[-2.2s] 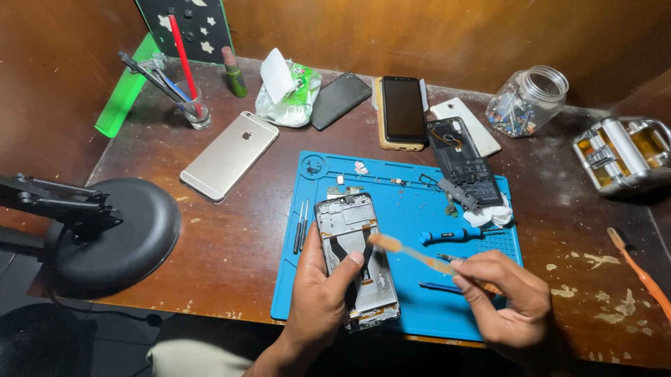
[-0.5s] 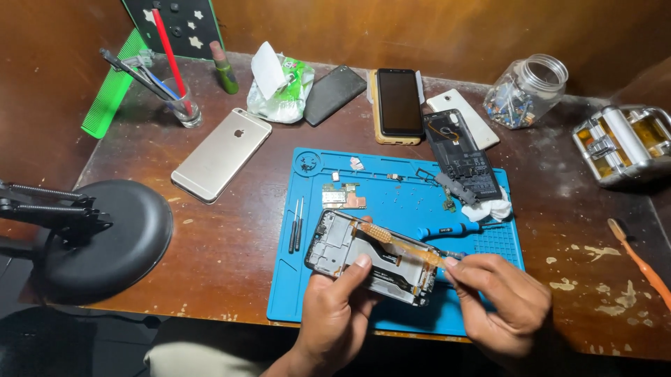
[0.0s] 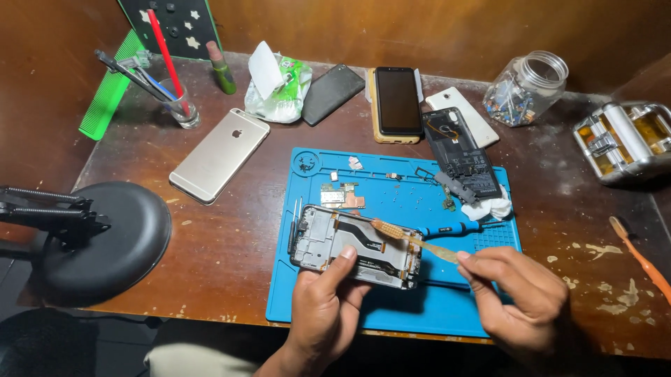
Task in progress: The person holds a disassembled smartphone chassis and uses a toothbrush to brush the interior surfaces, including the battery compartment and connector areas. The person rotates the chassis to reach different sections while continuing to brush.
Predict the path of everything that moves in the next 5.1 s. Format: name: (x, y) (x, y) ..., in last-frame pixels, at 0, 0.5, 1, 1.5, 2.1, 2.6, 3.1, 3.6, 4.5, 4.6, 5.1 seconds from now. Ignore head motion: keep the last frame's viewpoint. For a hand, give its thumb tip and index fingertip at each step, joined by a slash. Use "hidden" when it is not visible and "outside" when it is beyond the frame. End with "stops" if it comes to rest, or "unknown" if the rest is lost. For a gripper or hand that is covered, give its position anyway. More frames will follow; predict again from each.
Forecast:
disassembled smartphone chassis: (356, 248) (352, 243) (351, 239) (343, 237) (344, 236) (345, 236) (357, 243) (373, 254) (357, 244) (372, 254) (377, 258)
translucent orange toothbrush: (442, 253) (447, 250) (437, 250) (438, 256) (449, 247) (452, 255) (431, 266) (424, 264) (453, 254) (439, 254) (437, 257)
left hand: (352, 250)/(358, 232) (349, 247)/(354, 233) (347, 245)/(353, 230) (337, 241)/(349, 227) (338, 241)/(347, 223) (340, 242)/(351, 230) (353, 248)/(364, 237) (355, 252)/(375, 237) (352, 250)/(367, 243) (368, 261)/(371, 242) (374, 265)/(380, 241)
right hand: (460, 268)/(459, 261) (465, 263)/(463, 257) (452, 266)/(450, 257) (456, 270)/(453, 264) (468, 261)/(465, 257) (470, 268)/(467, 262) (451, 278)/(448, 272) (441, 280)/(441, 270) (472, 267)/(471, 264) (456, 270)/(456, 264) (454, 275)/(455, 269)

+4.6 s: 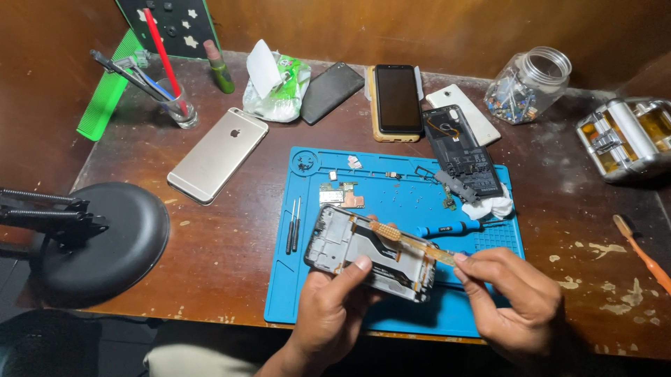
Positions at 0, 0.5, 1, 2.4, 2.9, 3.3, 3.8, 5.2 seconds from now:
disassembled smartphone chassis: (371, 253) (376, 258) (377, 259) (355, 240) (375, 252) (378, 255) (379, 254) (362, 244)
translucent orange toothbrush: (439, 254) (437, 257) (437, 259) (456, 252) (428, 269) (435, 263) (428, 270) (459, 250)
left hand: (367, 261)/(370, 241) (373, 265)/(379, 241) (374, 263)/(374, 227) (350, 250)/(355, 229) (376, 264)/(379, 232) (383, 272)/(385, 237) (385, 272)/(380, 226) (367, 263)/(353, 220)
right hand: (456, 271)/(456, 264) (454, 276)/(455, 269) (457, 276)/(456, 270) (475, 267)/(473, 261) (447, 286)/(446, 278) (456, 278)/(453, 269) (451, 285)/(450, 277) (479, 264)/(476, 260)

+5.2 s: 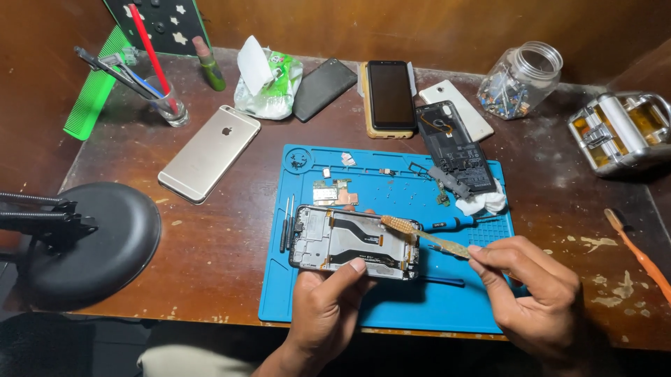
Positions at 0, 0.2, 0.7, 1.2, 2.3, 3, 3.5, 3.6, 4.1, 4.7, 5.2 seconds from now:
disassembled smartphone chassis: (355, 243) (354, 243) (354, 243) (356, 242) (366, 248) (360, 240) (379, 240) (379, 241) (381, 245) stops
translucent orange toothbrush: (452, 247) (447, 252) (443, 254) (427, 269) (413, 273) (434, 250) (426, 261) (416, 273) (450, 241) (448, 244) (413, 274)
left hand: (361, 262)/(346, 218) (361, 263)/(348, 220) (361, 263)/(353, 225) (328, 248)/(355, 226) (315, 244)/(356, 217) (300, 247)/(345, 211) (352, 271)/(344, 218) (355, 265)/(344, 220) (368, 274)/(356, 213) (358, 263)/(357, 222) (327, 245)/(350, 215)
right hand: (472, 261)/(469, 257) (468, 265)/(465, 263) (466, 270)/(461, 266) (448, 284)/(448, 282) (435, 288)/(432, 280) (451, 268)/(451, 266) (442, 278)/(441, 271) (435, 287)/(436, 282) (463, 257)/(465, 261) (463, 258)/(466, 261) (429, 291)/(434, 287)

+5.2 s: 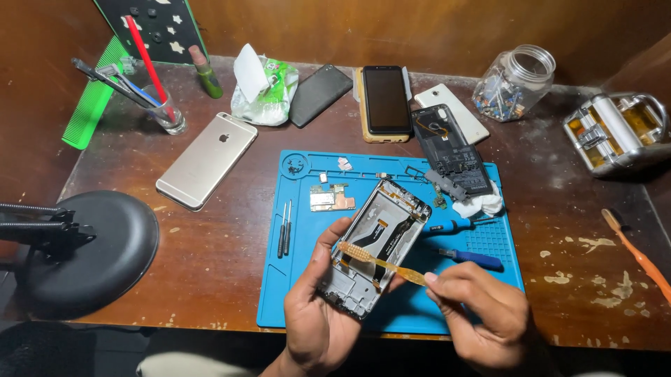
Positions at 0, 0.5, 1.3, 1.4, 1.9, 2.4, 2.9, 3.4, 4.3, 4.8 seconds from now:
disassembled smartphone chassis: (373, 248) (379, 252) (374, 248) (376, 249) (347, 231) (349, 233) (365, 242) (363, 242) (350, 233) (352, 234)
translucent orange toothbrush: (410, 275) (446, 246) (423, 256) (446, 238) (432, 265) (438, 261) (439, 239) (432, 250) (440, 265) (446, 261)
left hand: (324, 247)/(347, 218) (338, 255)/(356, 223) (329, 247)/(354, 210) (330, 249)/(358, 213) (303, 240)/(325, 199) (304, 241)/(328, 199) (320, 245)/(343, 205) (318, 244)/(342, 203) (308, 242)/(330, 199) (308, 241)/(332, 200)
right hand: (426, 292)/(430, 288) (462, 261)/(463, 265) (440, 277)/(441, 270) (464, 255)/(462, 253) (452, 280)/(448, 276) (455, 276)/(452, 272) (455, 258)/(454, 256) (450, 269)/(448, 265) (460, 278)/(460, 280) (462, 275)/(465, 279)

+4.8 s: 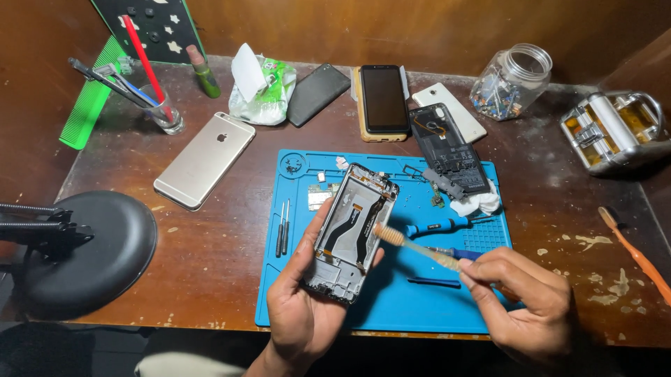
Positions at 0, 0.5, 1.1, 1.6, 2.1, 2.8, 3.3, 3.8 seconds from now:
disassembled smartphone chassis: (350, 234) (350, 234) (351, 233) (352, 234) (352, 236) (352, 233) (351, 233) (361, 245)
translucent orange toothbrush: (445, 260) (454, 247) (453, 244) (441, 270) (440, 267) (451, 246) (439, 269) (467, 230)
left hand: (306, 240)/(330, 199) (306, 240)/(330, 199) (308, 239)/(332, 198) (307, 241)/(331, 199) (308, 241)/(333, 200) (306, 240)/(332, 200) (306, 238)/(330, 198) (330, 252)/(343, 204)
right hand: (460, 273)/(463, 277) (467, 268)/(467, 268) (471, 260)/(469, 262) (460, 279)/(462, 283) (457, 281)/(460, 283) (468, 261)/(466, 258) (459, 282)/(462, 281) (483, 243)/(483, 240)

